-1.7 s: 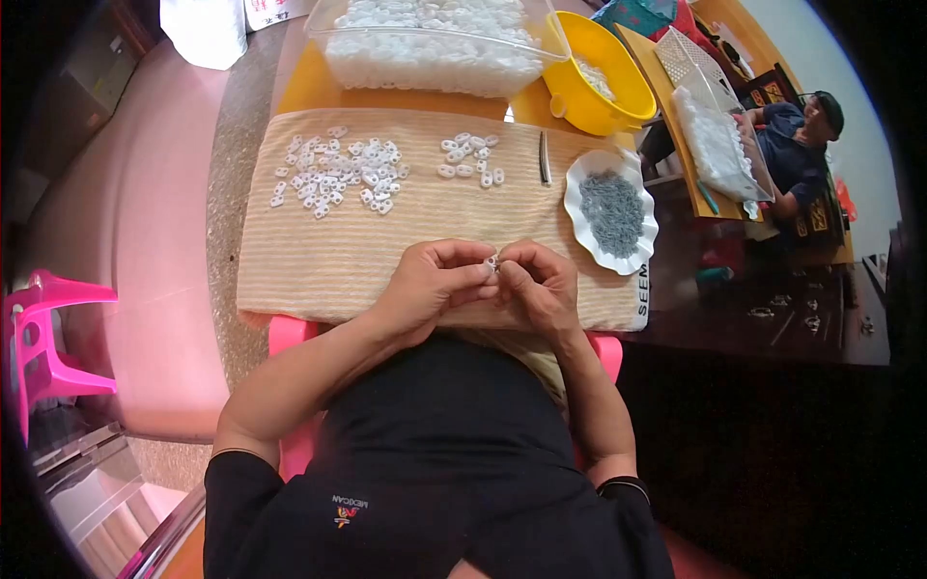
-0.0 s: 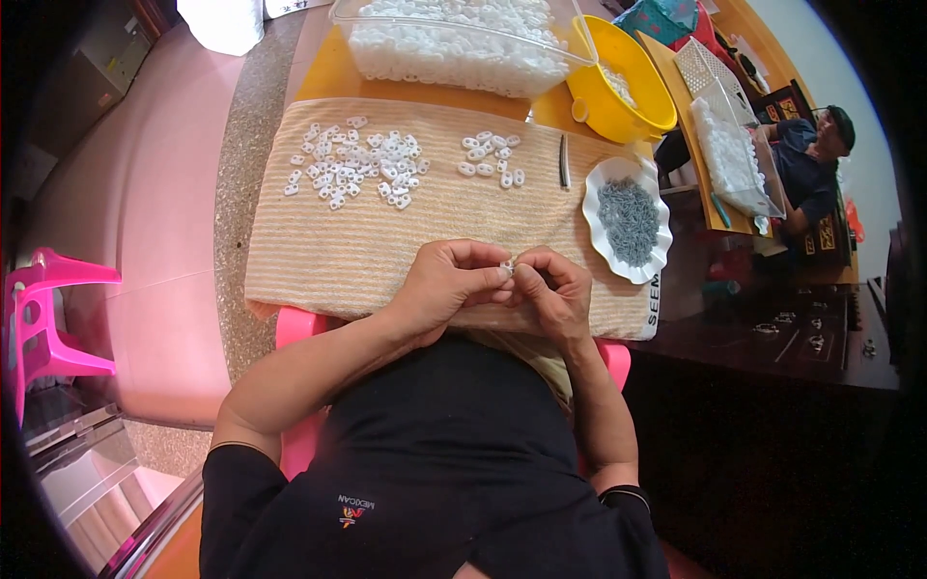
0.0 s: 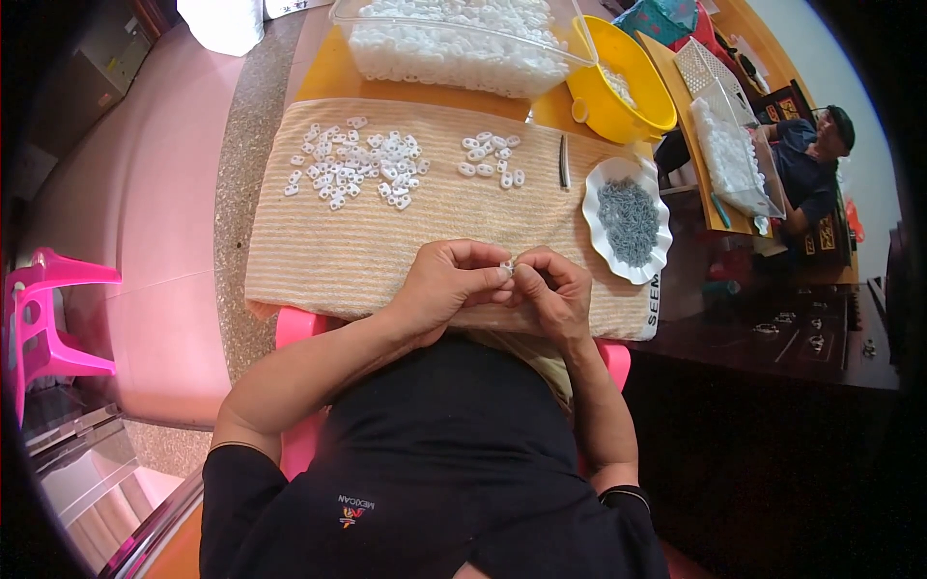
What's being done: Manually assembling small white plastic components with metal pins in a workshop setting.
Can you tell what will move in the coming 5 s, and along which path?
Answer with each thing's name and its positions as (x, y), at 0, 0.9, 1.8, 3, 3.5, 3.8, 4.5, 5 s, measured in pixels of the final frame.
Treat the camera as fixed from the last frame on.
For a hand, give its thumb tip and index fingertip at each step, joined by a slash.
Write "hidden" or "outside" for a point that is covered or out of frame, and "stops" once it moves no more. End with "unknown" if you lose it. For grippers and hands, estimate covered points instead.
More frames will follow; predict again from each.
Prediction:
right hand: (519, 268)/(515, 271) (518, 272)/(515, 273) (518, 267)/(510, 271) (520, 267)/(512, 269) (534, 215)/(532, 212) (529, 188)/(532, 170) (527, 188)/(525, 178) (525, 191)/(524, 186)

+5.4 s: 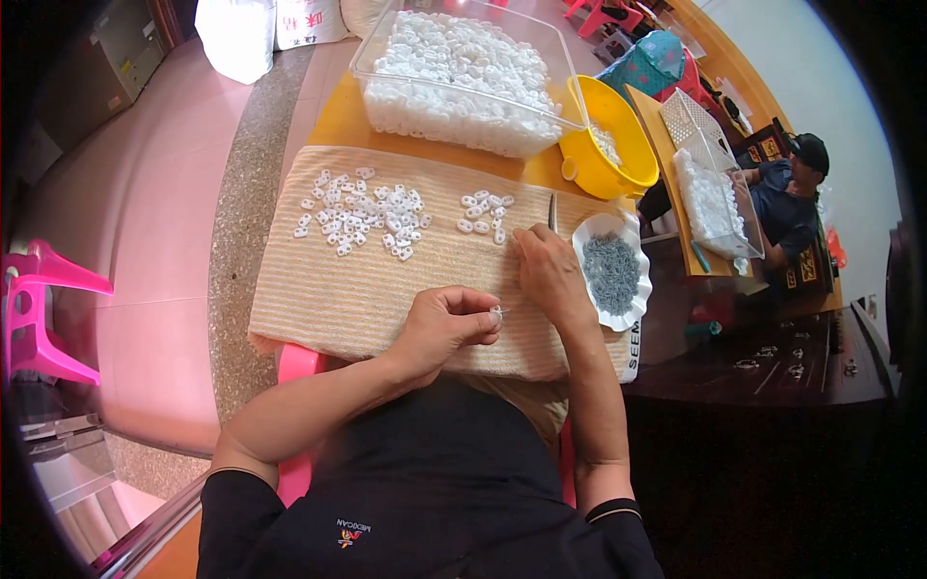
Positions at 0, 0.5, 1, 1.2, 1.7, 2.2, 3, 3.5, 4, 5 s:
white oval two-hole plastic shell: (518, 255) (521, 267) (515, 302) (514, 304) (515, 304) (509, 308) (507, 310) (508, 310) (508, 312) (513, 319)
right hand: (525, 247)/(522, 239) (524, 276)/(522, 255) (515, 312)/(512, 290) (515, 314)/(511, 292) (516, 314)/(513, 292) (512, 318)/(508, 296) (510, 320)/(502, 302) (510, 323)/(503, 304) (509, 327)/(502, 308) (507, 337)/(503, 314)

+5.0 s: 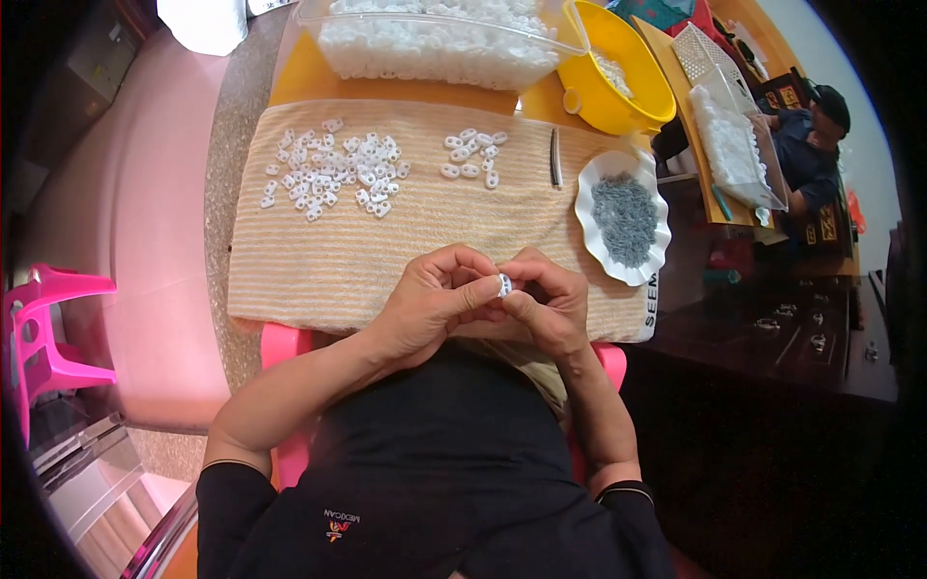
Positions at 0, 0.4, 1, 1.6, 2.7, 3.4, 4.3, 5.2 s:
white oval two-hole plastic shell: (504, 285) (497, 279) (621, 204) hidden hidden hidden hidden hidden
small white plastic insert: (488, 166) (488, 166) (488, 166) (488, 166) hidden hidden (485, 269) (505, 296)
left hand: (493, 283)/(492, 278) (490, 277)/(483, 271) (484, 261)/(485, 263) (483, 267)/(484, 265) (492, 272)/(495, 270) (489, 269)/(491, 268) (476, 255)/(479, 259) (499, 300)/(503, 285)
right hand: (503, 300)/(497, 273) (501, 289)/(491, 267) (619, 207)/(626, 199) (645, 105)/(651, 100) (487, 174)/(500, 165) (512, 167)/(512, 165) (496, 269)/(498, 256) (613, 231)/(614, 220)

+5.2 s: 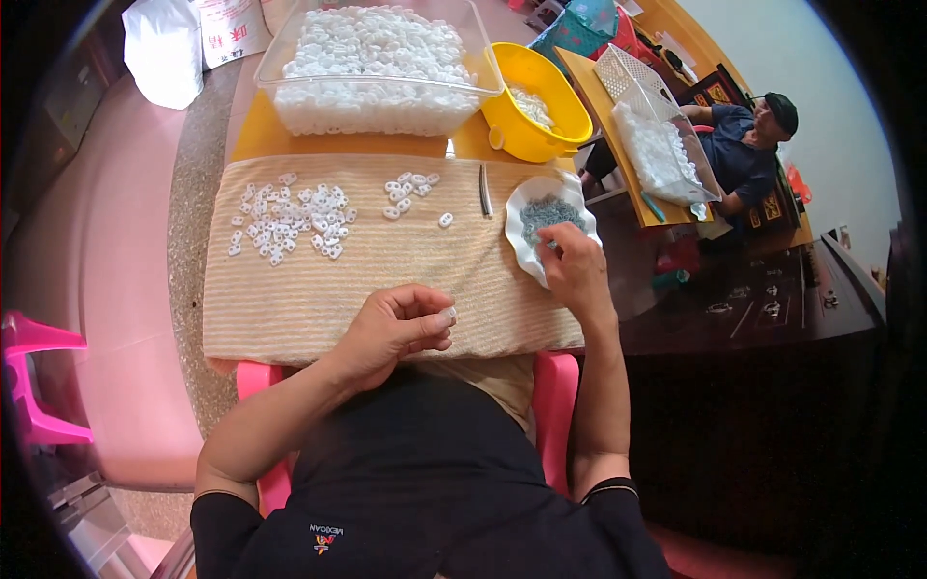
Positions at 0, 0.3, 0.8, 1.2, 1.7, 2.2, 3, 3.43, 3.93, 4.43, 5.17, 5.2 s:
tiny grey metal spring: hidden hidden hidden hidden (542, 241) hidden hidden (451, 296) stops
right hand: (543, 246)/(543, 236) (539, 242)/(540, 230) (539, 238)/(536, 229) (541, 234)/(543, 232) (539, 238)/(543, 240) (455, 317)/(461, 313) (455, 313)/(452, 308) (457, 304)/(452, 298) (453, 307)/(452, 301) (453, 307)/(452, 307) stops

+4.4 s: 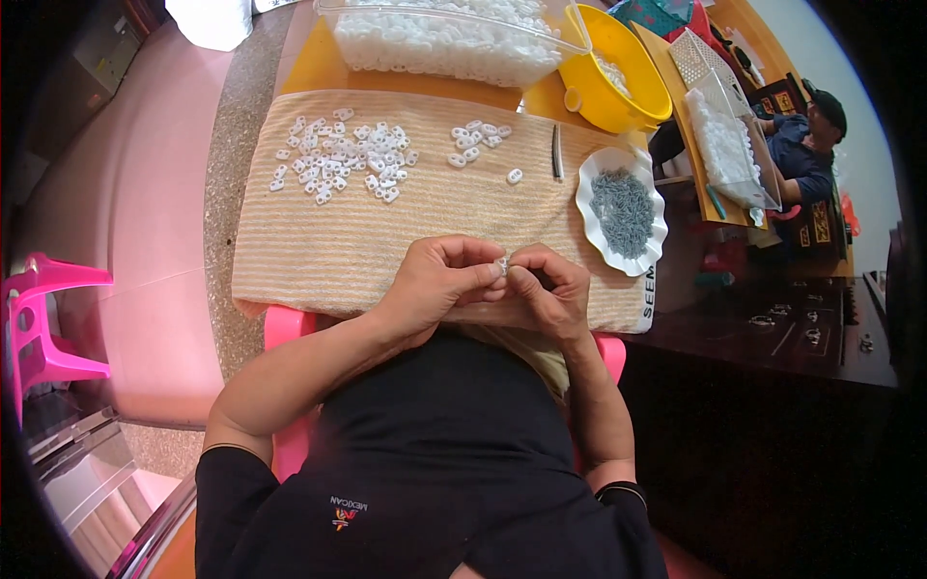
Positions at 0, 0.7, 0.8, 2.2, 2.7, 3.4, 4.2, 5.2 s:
small white plastic insert: (503, 265) (502, 266) (502, 266) (501, 264) (501, 267) (492, 253) (489, 243) (487, 237)
white oval two-hole plastic shell: (514, 177) (514, 177) (514, 177) (514, 177) (514, 177) (514, 177) hidden (515, 215)
left hand: (495, 267)/(498, 256) (499, 269)/(502, 259) (499, 269)/(502, 259) (498, 267)/(502, 257) (500, 271)/(504, 260) (491, 256)/(493, 245) (486, 246)/(486, 236) (483, 240)/(485, 233)
right hand: (513, 271)/(512, 271) (512, 270)/(507, 275) (512, 269)/(507, 275) (512, 271)/(504, 265) (511, 265)/(502, 267) (528, 231)/(524, 227) (508, 178)/(508, 171) (520, 228)/(516, 204)

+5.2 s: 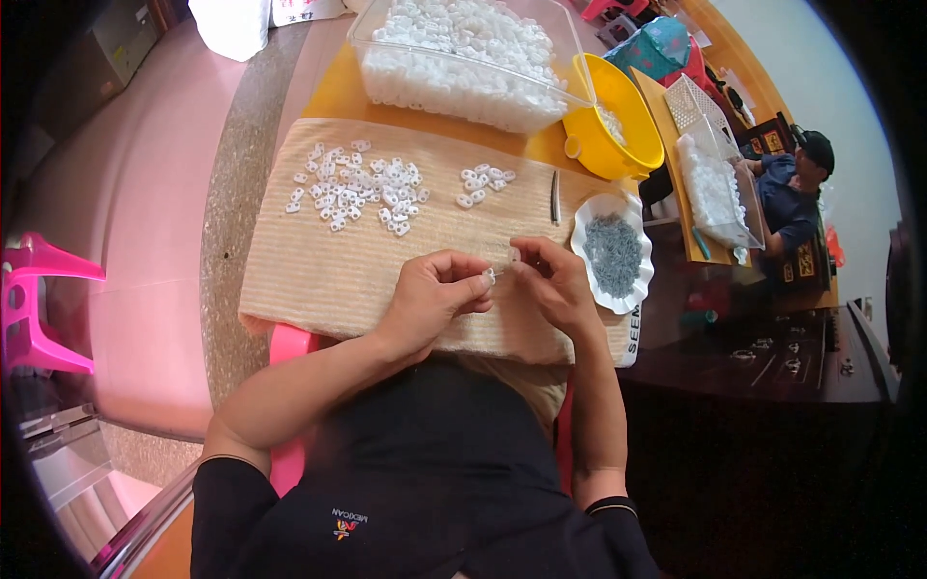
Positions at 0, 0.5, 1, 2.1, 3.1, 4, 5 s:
white oval two-hole plastic shell: (514, 255) (510, 272) (511, 275) (504, 282) (501, 284) (513, 294) (514, 294)
left hand: (485, 277)/(488, 270) (487, 281)/(489, 271) (488, 283)/(489, 274) (491, 285)/(492, 277) (491, 287)/(493, 281) (498, 291)/(495, 291) (497, 289)/(492, 293)
right hand: (518, 267)/(516, 244) (510, 284)/(504, 261) (511, 287)/(505, 262) (504, 293)/(498, 271) (503, 293)/(496, 275) (512, 304)/(505, 282) (507, 304)/(505, 290)

